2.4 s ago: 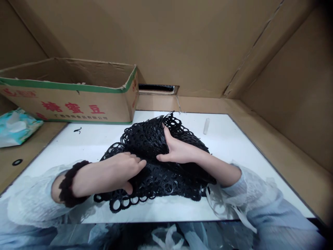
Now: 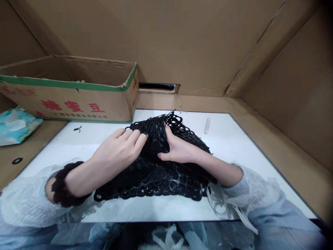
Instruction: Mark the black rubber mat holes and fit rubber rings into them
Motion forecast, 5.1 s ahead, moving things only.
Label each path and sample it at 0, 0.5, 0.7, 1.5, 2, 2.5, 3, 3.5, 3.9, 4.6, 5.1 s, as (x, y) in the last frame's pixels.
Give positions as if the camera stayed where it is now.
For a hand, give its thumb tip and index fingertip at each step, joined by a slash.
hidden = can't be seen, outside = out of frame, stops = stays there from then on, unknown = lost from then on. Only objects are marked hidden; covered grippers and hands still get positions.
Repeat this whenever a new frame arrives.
left hand: (135, 145)/(137, 149) (135, 178)/(141, 169) (136, 162)/(136, 165) (141, 161)/(142, 159) (139, 155)/(138, 157) (148, 155)/(143, 156) (134, 188)/(143, 166) (142, 150)/(138, 153) (142, 150)/(136, 147) (139, 151)/(140, 155) (135, 176)/(142, 169)
right hand: (159, 156)/(164, 120) (160, 156)/(166, 120) (157, 166)/(164, 121) (159, 149)/(165, 118) (160, 144)/(164, 119) (161, 146)/(162, 121) (160, 146)/(166, 119) (157, 156)/(165, 119) (159, 148)/(166, 118) (154, 166)/(163, 121) (156, 154)/(164, 121)

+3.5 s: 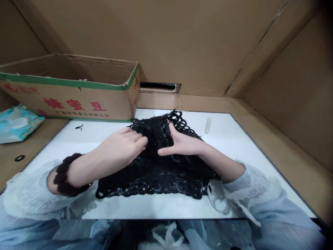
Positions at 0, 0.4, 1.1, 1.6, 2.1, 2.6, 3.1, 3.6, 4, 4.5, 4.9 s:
left hand: (143, 148)/(139, 151) (143, 149)/(137, 146) (140, 149)/(141, 153) (136, 174)/(142, 168) (136, 175)/(140, 176) (135, 176)/(142, 175) (137, 169)/(139, 174) (136, 170)/(138, 169) (139, 141)/(141, 143) (139, 175)/(144, 176) (140, 179)/(141, 175)
right hand: (158, 155)/(166, 118) (160, 147)/(168, 117) (155, 165)/(164, 120) (157, 153)/(166, 120) (157, 154)/(165, 120) (156, 153)/(165, 120) (156, 154)/(165, 120) (156, 154)/(166, 120) (156, 156)/(165, 120) (156, 153)/(165, 120) (155, 154)/(165, 120)

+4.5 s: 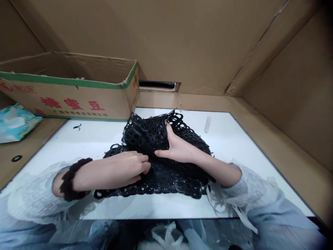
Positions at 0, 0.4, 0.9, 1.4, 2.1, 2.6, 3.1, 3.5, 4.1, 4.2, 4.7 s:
left hand: (140, 174)/(144, 175) (140, 178)/(141, 174) (140, 148)/(147, 147) (138, 178)/(141, 172) (140, 176)/(142, 169) (136, 164)/(140, 167) (144, 159)/(143, 158) (139, 174)/(146, 175) (138, 165)/(146, 175) (140, 168)/(145, 174) (143, 153)/(146, 154)

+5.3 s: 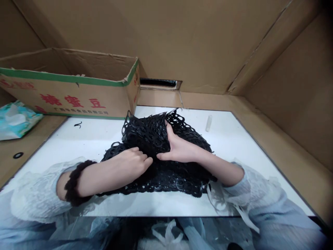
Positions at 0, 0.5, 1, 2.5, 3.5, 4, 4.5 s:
left hand: (142, 165)/(144, 168) (150, 155)/(147, 159) (144, 175)/(145, 170) (144, 173)/(145, 177) (139, 172)/(143, 178) (140, 174)/(138, 178) (141, 151)/(144, 154)
right hand: (157, 157)/(165, 118) (153, 167)/(162, 122) (157, 156)/(164, 119) (157, 158)/(163, 119) (158, 158)/(164, 120) (159, 157)/(165, 119) (154, 170)/(165, 120)

